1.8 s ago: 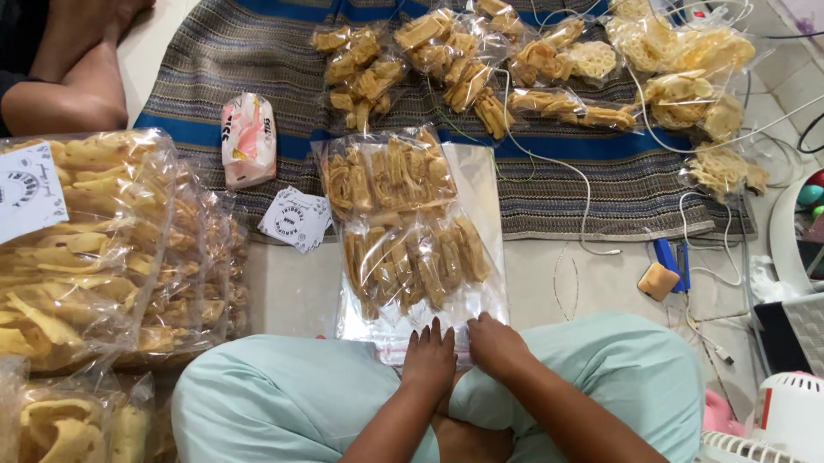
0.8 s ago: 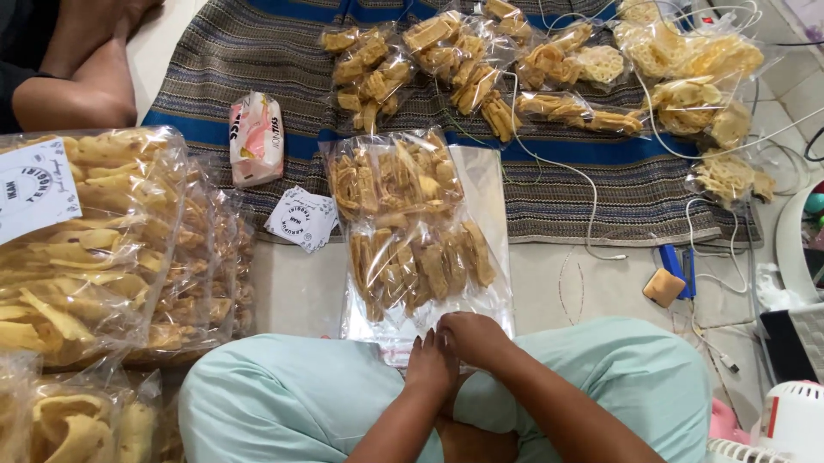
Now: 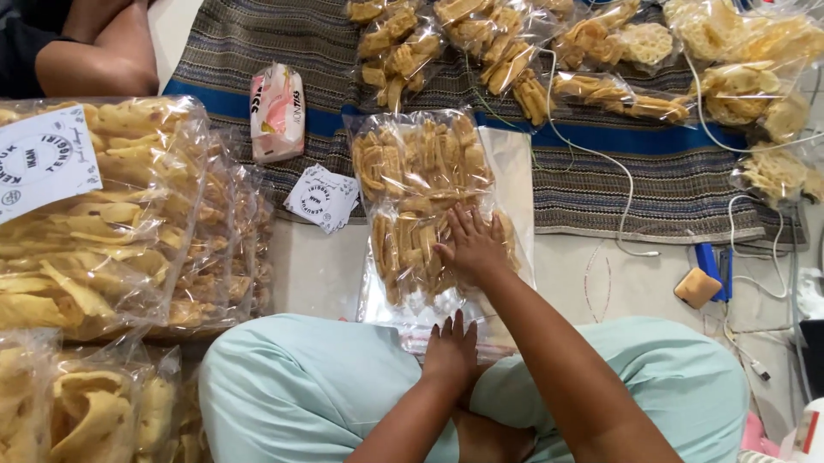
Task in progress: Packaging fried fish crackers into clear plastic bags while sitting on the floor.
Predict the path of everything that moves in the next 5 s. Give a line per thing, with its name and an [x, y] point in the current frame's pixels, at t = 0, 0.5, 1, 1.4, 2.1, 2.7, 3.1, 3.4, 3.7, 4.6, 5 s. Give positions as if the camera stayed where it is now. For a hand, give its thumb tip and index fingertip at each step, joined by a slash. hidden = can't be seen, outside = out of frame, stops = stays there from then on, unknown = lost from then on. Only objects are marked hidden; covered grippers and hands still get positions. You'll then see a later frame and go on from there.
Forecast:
left hand: [491, 361]/[469, 321] [456, 354]/[443, 327] [456, 361]/[438, 327] [460, 368]/[440, 333] [464, 341]/[440, 325] [442, 320]/[443, 322] [422, 314]/[418, 311] [457, 329]/[430, 314] [461, 353]/[440, 325] [472, 351]/[452, 321] [472, 350]/[454, 321]
right hand: [436, 243]/[450, 211] [457, 339]/[458, 320] [430, 307]/[439, 309] [434, 299]/[438, 311] [403, 310]/[425, 301] [412, 329]/[420, 332] [395, 339]/[379, 324] [390, 342]/[375, 301] [440, 345]/[421, 332] [477, 338]/[455, 317] [483, 333]/[462, 321]

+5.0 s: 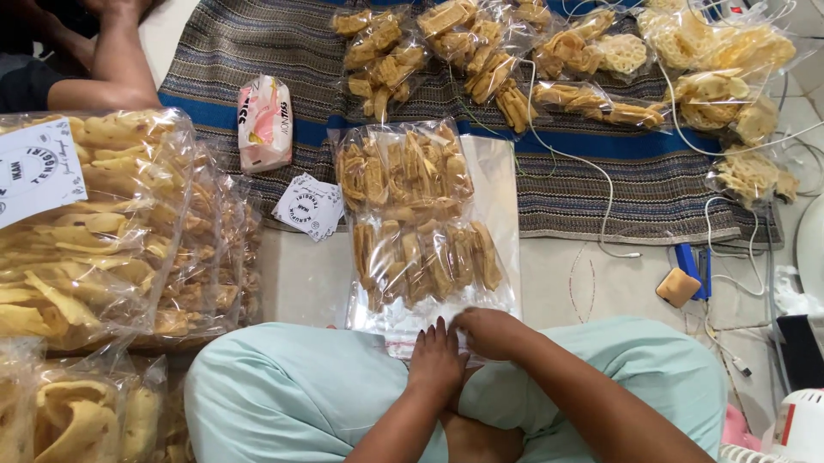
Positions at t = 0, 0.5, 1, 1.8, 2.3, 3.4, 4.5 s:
large clear plastic bag of cracker packets: [417, 238] [415, 235] [426, 242] [442, 236] [443, 226] [445, 218] [457, 236]
left hand: [466, 352]/[448, 323] [461, 351]/[446, 324] [451, 347]/[435, 316] [492, 353]/[475, 325] [493, 350]/[473, 331] [495, 360]/[473, 333] [498, 362]/[478, 334]
right hand: [476, 335]/[455, 323] [482, 333]/[465, 325] [498, 287]/[510, 296] [517, 217]/[526, 212] [500, 150]/[502, 156] [495, 78]/[507, 86] [439, 257]/[424, 258]

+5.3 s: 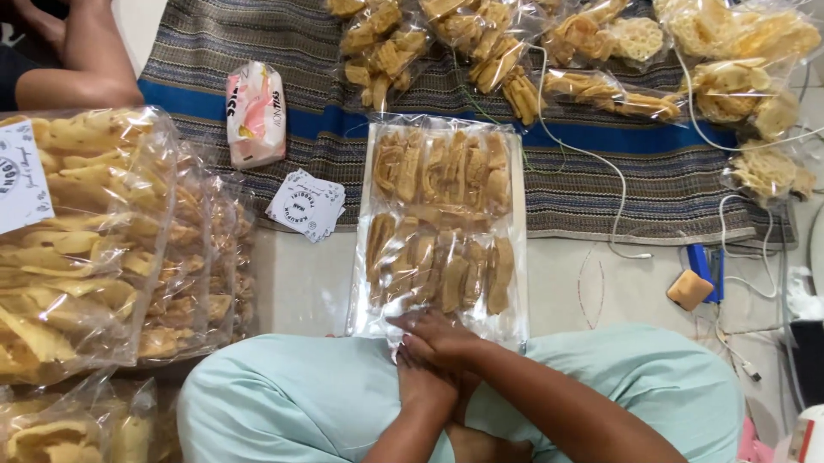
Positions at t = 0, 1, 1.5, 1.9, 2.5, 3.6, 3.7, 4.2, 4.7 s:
left hand: [451, 369]/[423, 341] [445, 372]/[422, 342] [437, 364]/[418, 337] [456, 369]/[440, 341] [458, 367]/[444, 338] [480, 364]/[460, 335] [481, 364]/[459, 334] [466, 364]/[458, 333] [458, 369]/[440, 345]
right hand: [407, 340]/[389, 321] [410, 320]/[419, 339] [435, 354]/[421, 333] [447, 333]/[433, 309] [473, 339]/[464, 320] [468, 345]/[472, 322] [471, 331]/[474, 318] [471, 353]/[471, 346] [458, 337]/[437, 300]

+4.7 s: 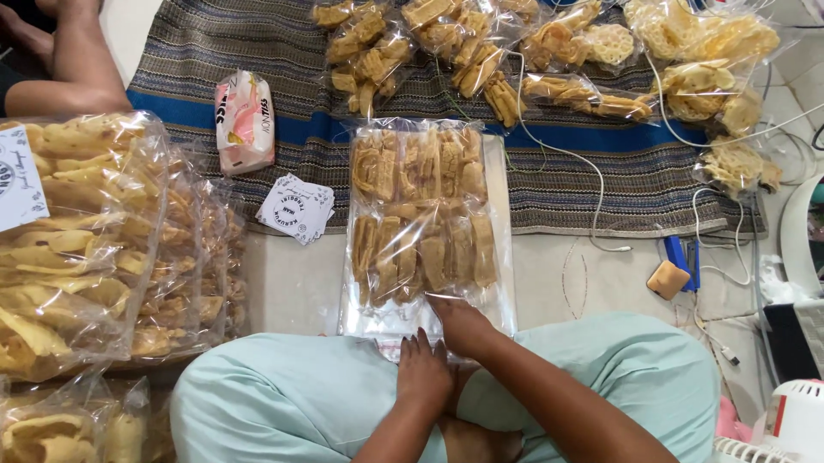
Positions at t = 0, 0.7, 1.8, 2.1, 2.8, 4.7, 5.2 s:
small white printed label card: [291, 210] [291, 210] [291, 210] [291, 210] [291, 210] [296, 195] [280, 194]
left hand: [451, 364]/[433, 342] [435, 364]/[406, 335] [440, 360]/[406, 331] [435, 357]/[410, 335] [433, 357]/[407, 327] unknown
right hand: [451, 333]/[429, 297] [414, 339]/[396, 305] [386, 324]/[392, 325] [386, 334]/[371, 312] [454, 349]/[438, 333] [306, 225]/[307, 197] [293, 206]/[295, 205]

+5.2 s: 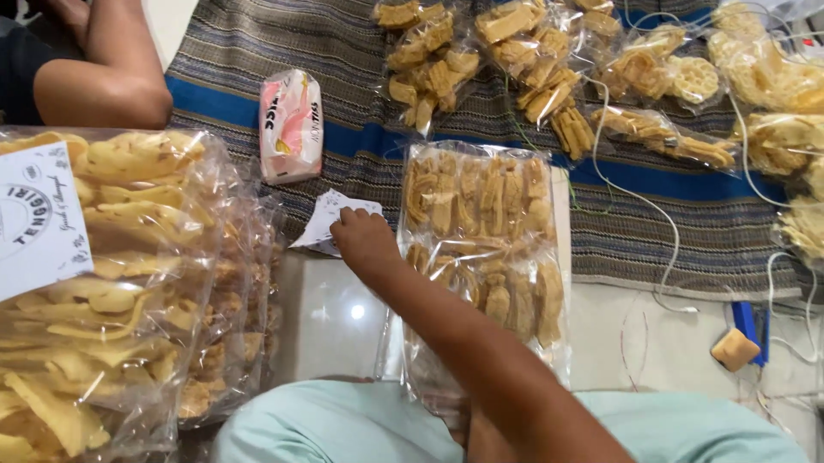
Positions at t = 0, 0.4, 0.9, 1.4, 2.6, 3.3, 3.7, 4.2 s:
large clear plastic bag of cracker packets: [482, 270] [479, 286] [480, 292] [478, 293] [477, 284] stops
small white printed label card: [330, 223] [519, 451] outside [531, 433] [490, 402] [500, 387] stops
left hand: outside/[515, 428] [525, 441]/[512, 415] [490, 440]/[480, 395] [478, 429]/[466, 392] [480, 427]/[464, 401] [482, 426]/[464, 393] stops
right hand: [339, 233]/[342, 233] [531, 431]/[507, 408] outside/[501, 435] [500, 443]/[509, 404] [478, 414]/[468, 378] [477, 402]/[479, 358] [479, 404]/[484, 379] [483, 400]/[482, 364]

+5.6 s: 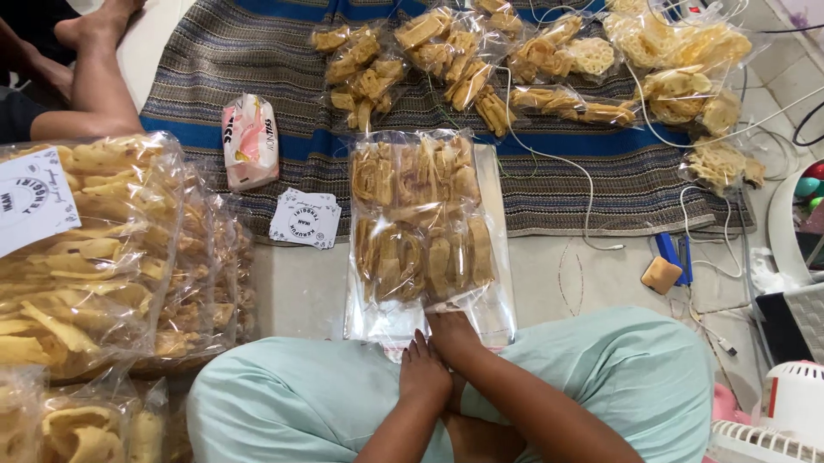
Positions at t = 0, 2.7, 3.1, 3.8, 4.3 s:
large clear plastic bag of cracker packets: [421, 242] [433, 236] [430, 237] [424, 246] [442, 245]
left hand: [443, 364]/[427, 338] [449, 408]/[428, 382] [451, 369]/[418, 337] [355, 330]/[354, 338] [340, 282]/[341, 294]
right hand: [432, 339]/[427, 306] [424, 324]/[403, 320] [418, 330]/[399, 306] [493, 343]/[486, 319] [555, 273]/[545, 279]

